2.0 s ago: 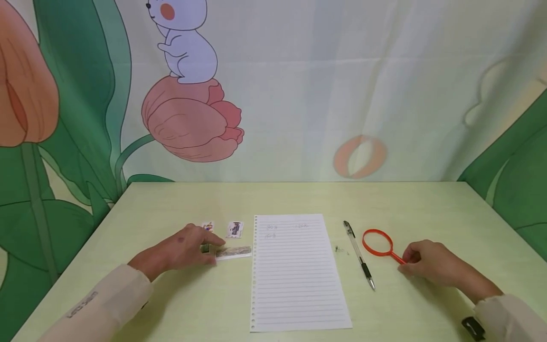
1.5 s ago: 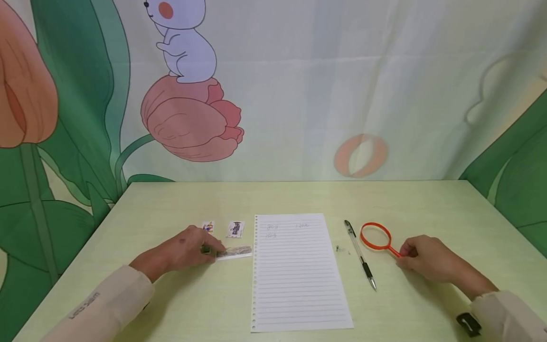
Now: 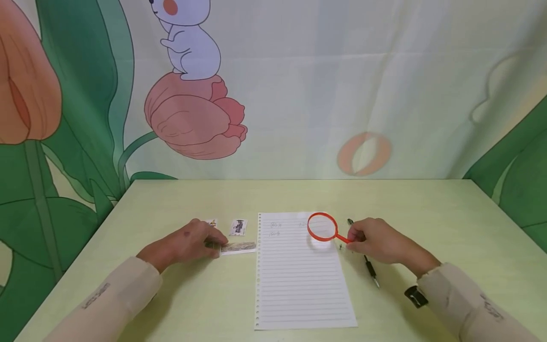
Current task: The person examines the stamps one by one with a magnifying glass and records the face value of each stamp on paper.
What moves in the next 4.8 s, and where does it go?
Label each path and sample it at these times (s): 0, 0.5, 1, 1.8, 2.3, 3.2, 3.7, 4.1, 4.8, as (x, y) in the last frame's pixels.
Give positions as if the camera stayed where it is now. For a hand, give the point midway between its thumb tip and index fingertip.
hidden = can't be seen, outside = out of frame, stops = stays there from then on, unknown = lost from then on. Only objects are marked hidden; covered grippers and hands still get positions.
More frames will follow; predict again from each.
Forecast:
red magnifying glass: (323, 227) (307, 229) (290, 233) (263, 249) (245, 257) (230, 260) (229, 262) (229, 263) (246, 259)
right hand: (343, 242) (330, 242) (315, 244) (292, 254) (277, 258) (262, 258) (262, 260) (263, 261) (279, 259)

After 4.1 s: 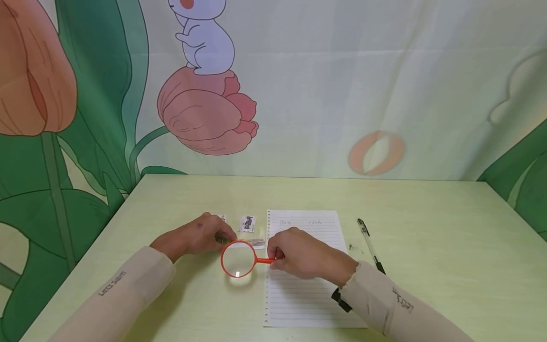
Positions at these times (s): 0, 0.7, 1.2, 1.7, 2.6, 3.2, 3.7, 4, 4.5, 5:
red magnifying glass: (238, 259) (256, 256) (284, 252) (308, 245) (342, 242) (365, 238) (382, 238) (393, 240) (402, 243) (402, 246)
right hand: (273, 258) (289, 257) (312, 256) (332, 253) (361, 254) (382, 253) (397, 254) (407, 255) (414, 259) (413, 260)

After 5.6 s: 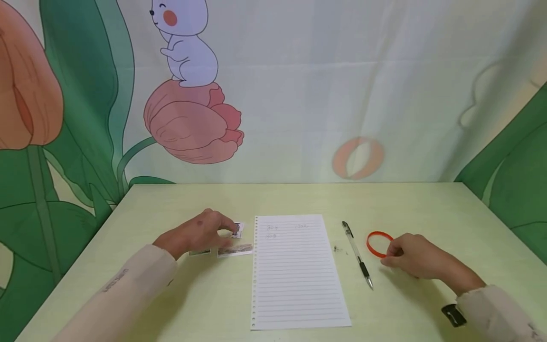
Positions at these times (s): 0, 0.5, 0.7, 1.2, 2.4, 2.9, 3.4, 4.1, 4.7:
black and clear pen: (357, 255) (357, 255) (357, 254) (350, 243) (332, 198) (323, 203) (321, 206) (318, 210) (316, 210)
left hand: (239, 233) (258, 228) (260, 229) stops
right hand: (377, 258) (357, 261) (355, 263) (348, 253) (309, 214) (299, 217) (300, 219) stops

